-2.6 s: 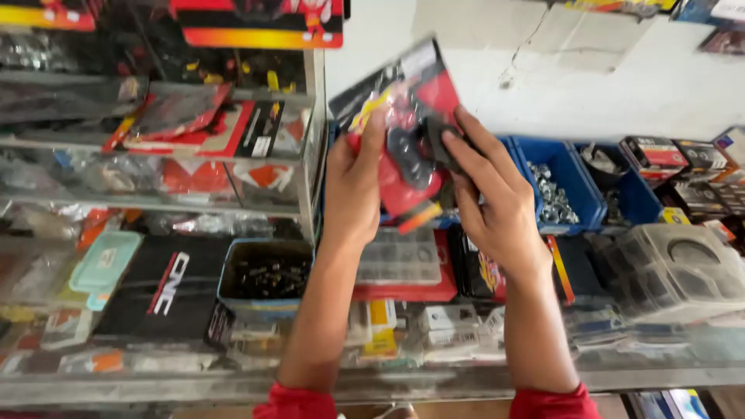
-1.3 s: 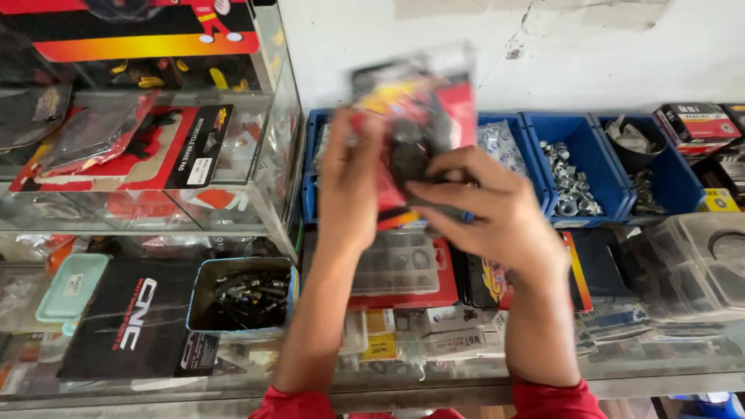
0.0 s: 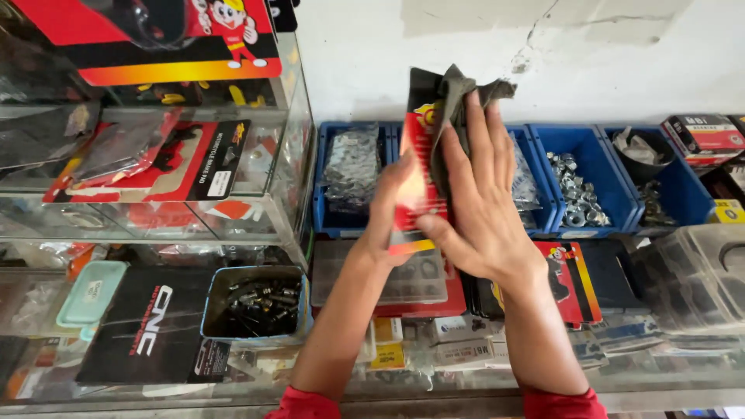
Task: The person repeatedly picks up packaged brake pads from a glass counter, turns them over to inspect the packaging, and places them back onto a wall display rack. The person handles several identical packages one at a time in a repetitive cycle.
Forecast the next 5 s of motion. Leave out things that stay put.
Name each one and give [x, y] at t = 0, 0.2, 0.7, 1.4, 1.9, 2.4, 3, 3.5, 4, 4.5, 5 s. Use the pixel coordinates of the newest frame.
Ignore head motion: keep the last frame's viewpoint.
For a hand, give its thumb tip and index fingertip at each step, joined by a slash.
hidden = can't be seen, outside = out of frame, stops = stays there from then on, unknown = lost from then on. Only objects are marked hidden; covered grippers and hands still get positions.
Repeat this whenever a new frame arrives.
red and black brake pad package: [419, 161] [401, 144] [406, 141] [392, 152] [490, 149] outside outside outside outside outside outside
dark olive wiping cloth: [459, 116] [398, 168] [382, 157] [417, 156] [561, 231] outside outside outside outside outside outside
left hand: [410, 162]/[438, 136] [353, 144]/[387, 124] [412, 180]/[367, 139] [346, 144]/[413, 106] [481, 181]/[444, 99] unknown
right hand: [420, 212]/[446, 125] [405, 288]/[395, 179] [381, 278]/[374, 174] [403, 262]/[422, 156] [545, 239]/[546, 156] [509, 17]/outside unknown

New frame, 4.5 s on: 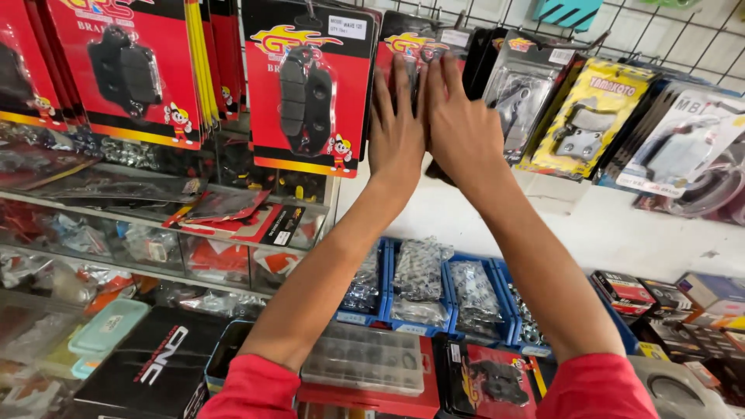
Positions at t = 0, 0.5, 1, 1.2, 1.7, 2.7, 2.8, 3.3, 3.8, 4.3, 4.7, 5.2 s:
red and black brake pad package: [495, 379] [495, 379] [495, 379] [495, 379] [500, 367] [443, 329] [441, 309] [418, 329] [429, 338] [433, 347] [435, 357] [425, 348]
dark olive wiping cloth: [440, 169] [440, 164] [452, 224] [465, 268] [519, 406] [528, 363] [526, 332] [427, 337] [423, 342] [442, 321] [454, 314] [404, 339]
left hand: [411, 111]/[420, 64] [407, 111]/[409, 62] [446, 179]/[440, 135] [452, 248]/[457, 223] [464, 400]/[468, 361] [408, 334]/[401, 316] [408, 310]/[412, 298] [394, 332]/[397, 318] [403, 342]/[415, 332] [408, 358]/[421, 345] [421, 372]/[432, 351] [369, 350]/[409, 346]
right hand: [435, 104]/[442, 60] [428, 86]/[439, 53] [453, 164]/[461, 153] [462, 232]/[447, 213] outside/[496, 361] [542, 361]/[541, 334] [551, 347]/[542, 302] [442, 353]/[423, 334] [411, 361]/[419, 329] [438, 332]/[445, 322] [449, 315]/[453, 308] [408, 357]/[401, 349]

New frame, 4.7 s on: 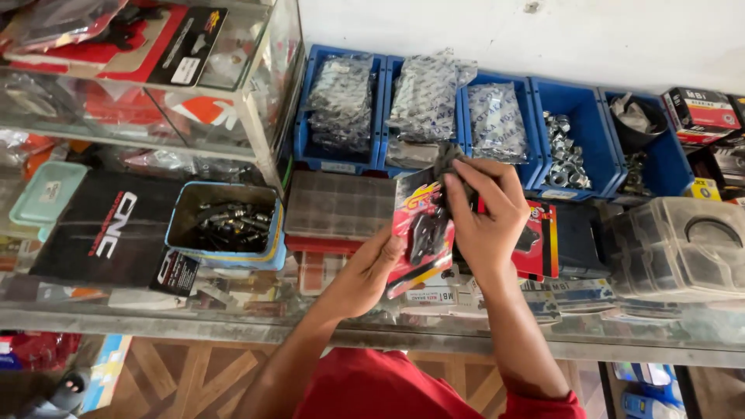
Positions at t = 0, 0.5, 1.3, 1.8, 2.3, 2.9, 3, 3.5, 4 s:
red and black brake pad package: [421, 230] [413, 212] [383, 199] [429, 241] [417, 235] [429, 219] [436, 211] [406, 226] [417, 223]
dark olive wiping cloth: [454, 172] [381, 211] [421, 242] [441, 186] [444, 195] [483, 236] [489, 228] [400, 219] [379, 199]
left hand: [404, 242]/[423, 213] [345, 212]/[397, 201] [353, 209]/[366, 194] [391, 234]/[414, 249] [394, 226]/[412, 210] [404, 205]/[408, 181] [407, 208]/[385, 171] [382, 230]/[413, 189] [370, 228]/[397, 186]
right hand: [447, 174]/[453, 164] [385, 233]/[377, 224] [413, 252]/[411, 249] [443, 196]/[432, 191] [442, 202]/[441, 198] [448, 244]/[456, 221] [453, 238]/[468, 220] [400, 297]/[404, 206] [380, 296]/[383, 202]

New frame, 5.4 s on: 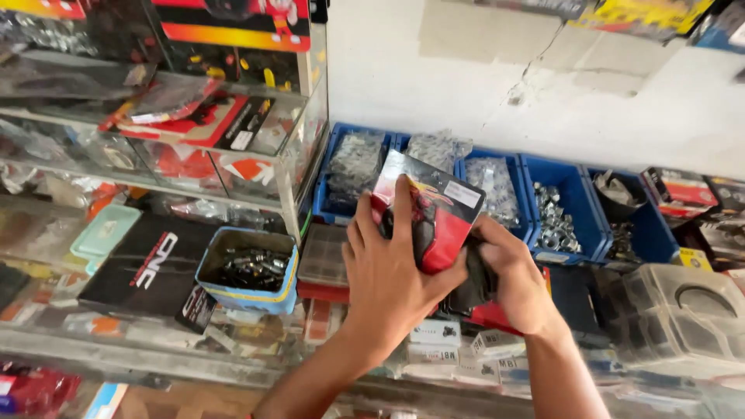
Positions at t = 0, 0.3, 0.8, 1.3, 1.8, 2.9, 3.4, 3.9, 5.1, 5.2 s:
red and black brake pad package: [425, 215] [439, 219] [398, 175] [423, 145] outside outside outside outside hidden hidden
red and black brake pad package: [495, 305] [495, 305] [495, 305] [495, 305] [495, 305] [495, 305] [495, 305] [495, 305] [501, 286] [504, 286]
dark olive wiping cloth: [475, 279] [493, 255] [462, 246] [485, 209] [492, 105] [436, 90] [441, 85] [420, 73] [522, 330] [526, 328]
left hand: [462, 260]/[402, 179] [439, 239]/[383, 159] [378, 179]/[336, 112] [393, 241]/[382, 112] [340, 97]/outside [334, 7]/outside outside outside [465, 277]/[482, 253] [462, 290]/[477, 265]
right hand: [491, 257]/[451, 227] [489, 210]/[475, 209] [420, 261]/[444, 166] [431, 231]/[480, 122] [436, 90]/outside [411, 47]/outside outside outside [507, 336]/[509, 275] [514, 334]/[509, 275]

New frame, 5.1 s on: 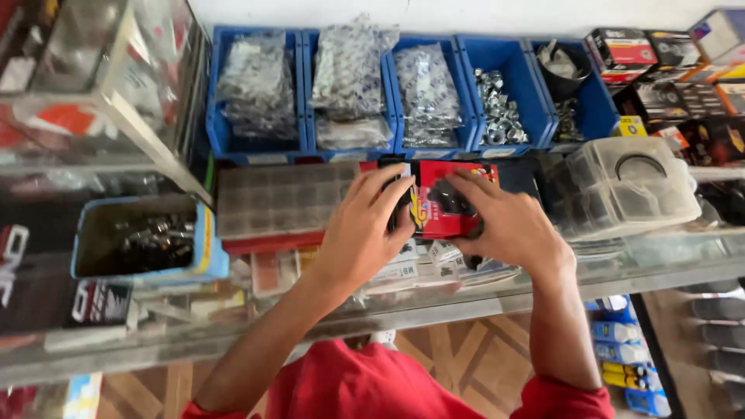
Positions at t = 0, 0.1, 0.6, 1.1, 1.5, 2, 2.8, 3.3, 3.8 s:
red and black brake pad package: [445, 199] [449, 198] [426, 214] [404, 236] [370, 236] [332, 251] [349, 292] [311, 259] [334, 275]
dark olive wiping cloth: [471, 239] [474, 235] [470, 259] [462, 226] [420, 259] [374, 272] [326, 249] [353, 298] [294, 285]
left hand: [403, 205]/[417, 174] [402, 220]/[413, 190] [417, 253]/[430, 255] [378, 242]/[373, 221] [353, 243]/[338, 218] [302, 250]/[296, 231] [320, 301]/[339, 280] [279, 280]/[285, 248] [291, 272]/[311, 250]
right hand: [457, 247]/[452, 183] [464, 244]/[452, 183] [431, 274]/[454, 222] [453, 203]/[459, 191] [423, 254]/[410, 238] [378, 289]/[372, 267] [330, 263]/[322, 247] [361, 311]/[351, 290] [311, 292]/[291, 284]

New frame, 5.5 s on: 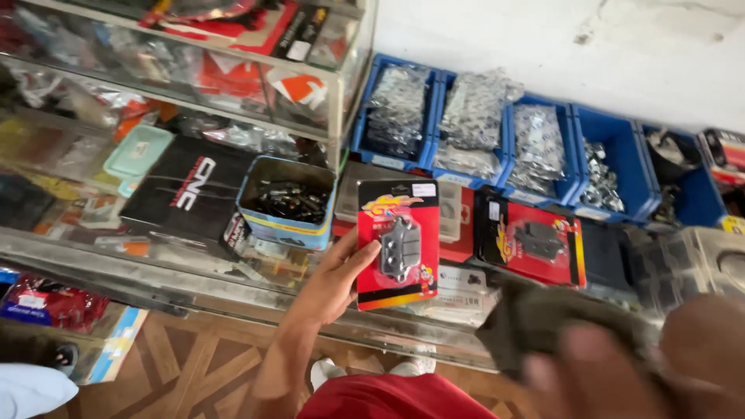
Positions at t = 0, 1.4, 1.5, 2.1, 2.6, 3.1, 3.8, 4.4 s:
red and black brake pad package: [398, 244] [412, 218] [403, 215] [413, 252] [399, 260] [375, 250] [394, 259] [387, 243]
dark olive wiping cloth: hidden [386, 261] [403, 271] [475, 255] [417, 243] [409, 255] [428, 254] [439, 312]
left hand: [371, 247]/[385, 227] [361, 219]/[393, 210] [369, 222]/[379, 201] [386, 258]/[391, 230] [388, 260]/[415, 244] [345, 240]/[378, 223] [355, 239]/[397, 241] [413, 266]/[378, 210]

